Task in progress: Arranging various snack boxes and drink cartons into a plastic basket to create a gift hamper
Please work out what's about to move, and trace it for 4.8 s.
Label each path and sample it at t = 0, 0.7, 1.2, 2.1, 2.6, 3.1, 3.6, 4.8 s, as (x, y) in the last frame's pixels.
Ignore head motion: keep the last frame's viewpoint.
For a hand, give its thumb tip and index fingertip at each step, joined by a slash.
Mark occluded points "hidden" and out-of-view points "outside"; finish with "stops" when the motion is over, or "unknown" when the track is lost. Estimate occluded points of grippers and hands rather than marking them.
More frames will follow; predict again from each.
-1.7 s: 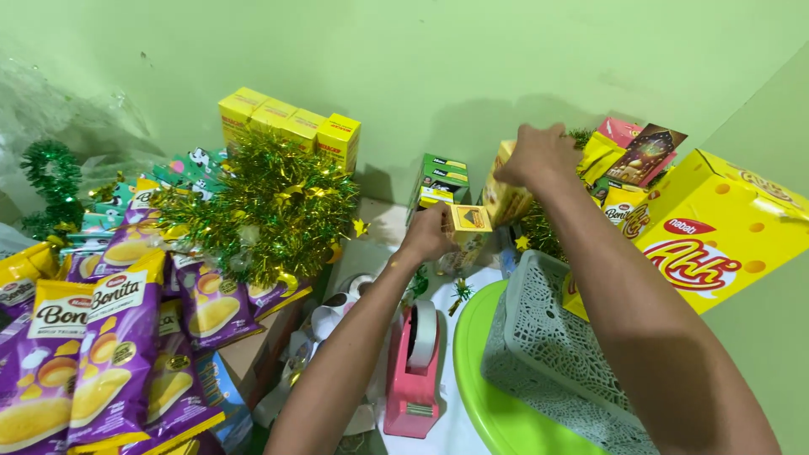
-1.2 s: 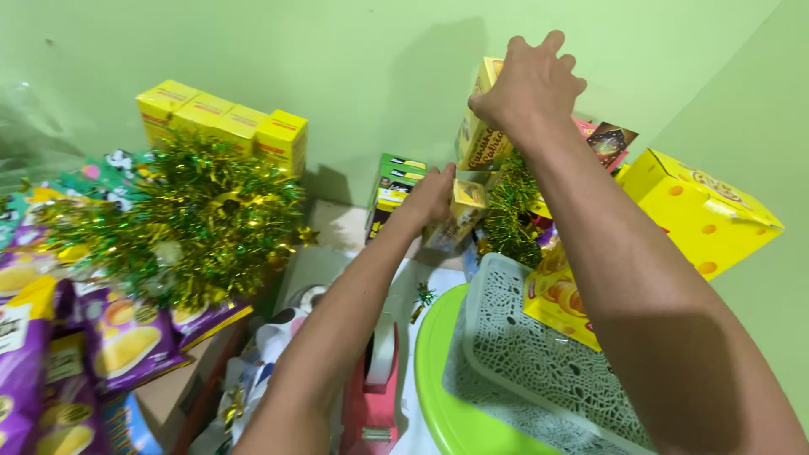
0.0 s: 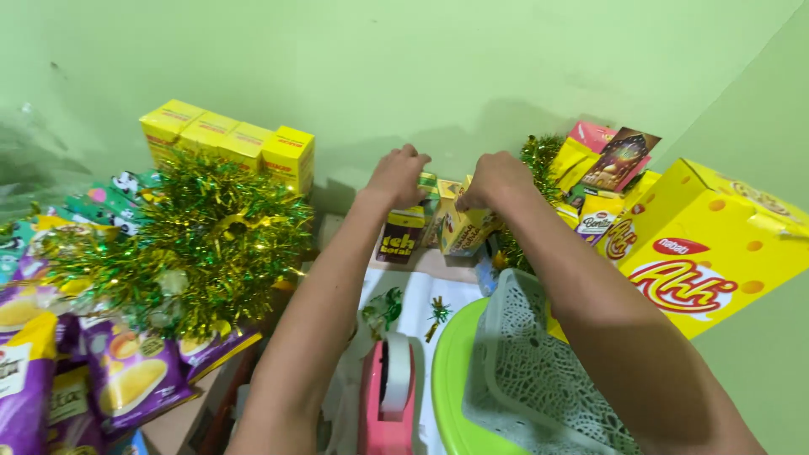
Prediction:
small pale yellow snack box: (465, 227) (442, 240) stops
green La Fonte pasta box: (423, 181) (423, 181) (423, 181) (404, 174) (400, 173) (399, 165) (394, 160) outside
green La Fonte pasta box: (422, 196) (422, 196) (422, 196) (404, 190) (402, 187) (407, 181) (404, 175) hidden
left hand: (424, 198)/(430, 163) (410, 188)/(400, 170) (405, 197)/(396, 178) (387, 203)/(400, 168) (389, 192)/(397, 169) (384, 176)/(394, 160) (373, 168)/(382, 147) (587, 273)/(636, 225)
right hand: (458, 206)/(484, 185) (428, 229)/(454, 204) (446, 189)/(461, 178) (422, 207)/(409, 183) (428, 196)/(416, 172) (434, 199)/(415, 170) (428, 172)/(417, 155) outside

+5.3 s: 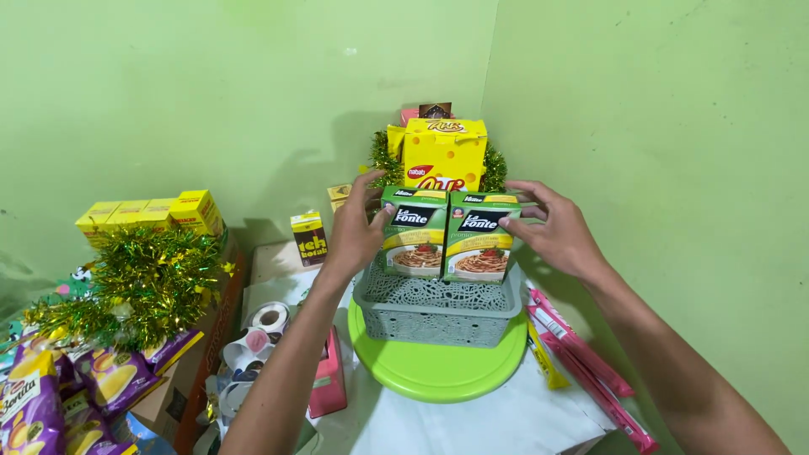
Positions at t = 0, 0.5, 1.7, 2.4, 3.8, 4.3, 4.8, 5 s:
left hand: (385, 211)/(380, 173) (392, 251)/(384, 223) (390, 260)/(380, 230) (390, 264)/(381, 232) (389, 267)/(376, 234) stops
right hand: (509, 226)/(508, 183) (487, 272)/(493, 234) (484, 269)/(489, 235) (487, 273)/(492, 236) (488, 266)/(492, 234) (491, 270)/(499, 234) (491, 268)/(494, 236) (489, 270)/(491, 237)

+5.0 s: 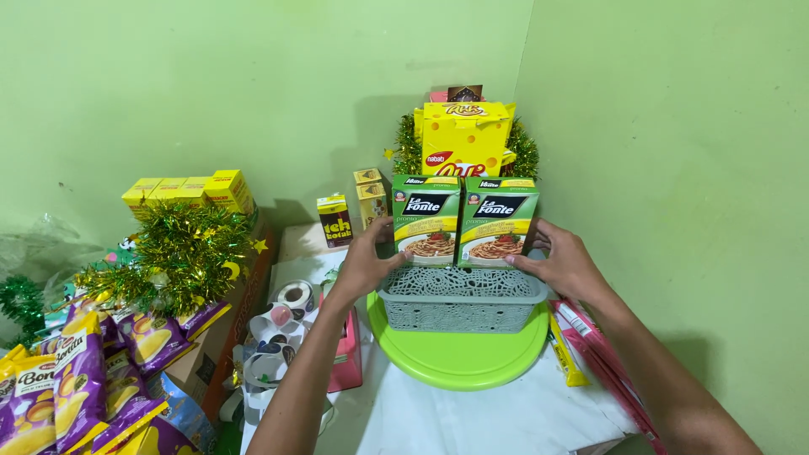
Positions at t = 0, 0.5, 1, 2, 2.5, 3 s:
left hand: (405, 257)/(397, 222) (399, 260)/(389, 224) (405, 258)/(395, 223) (406, 237)/(394, 205) (411, 257)/(392, 215) (410, 253)/(392, 217)

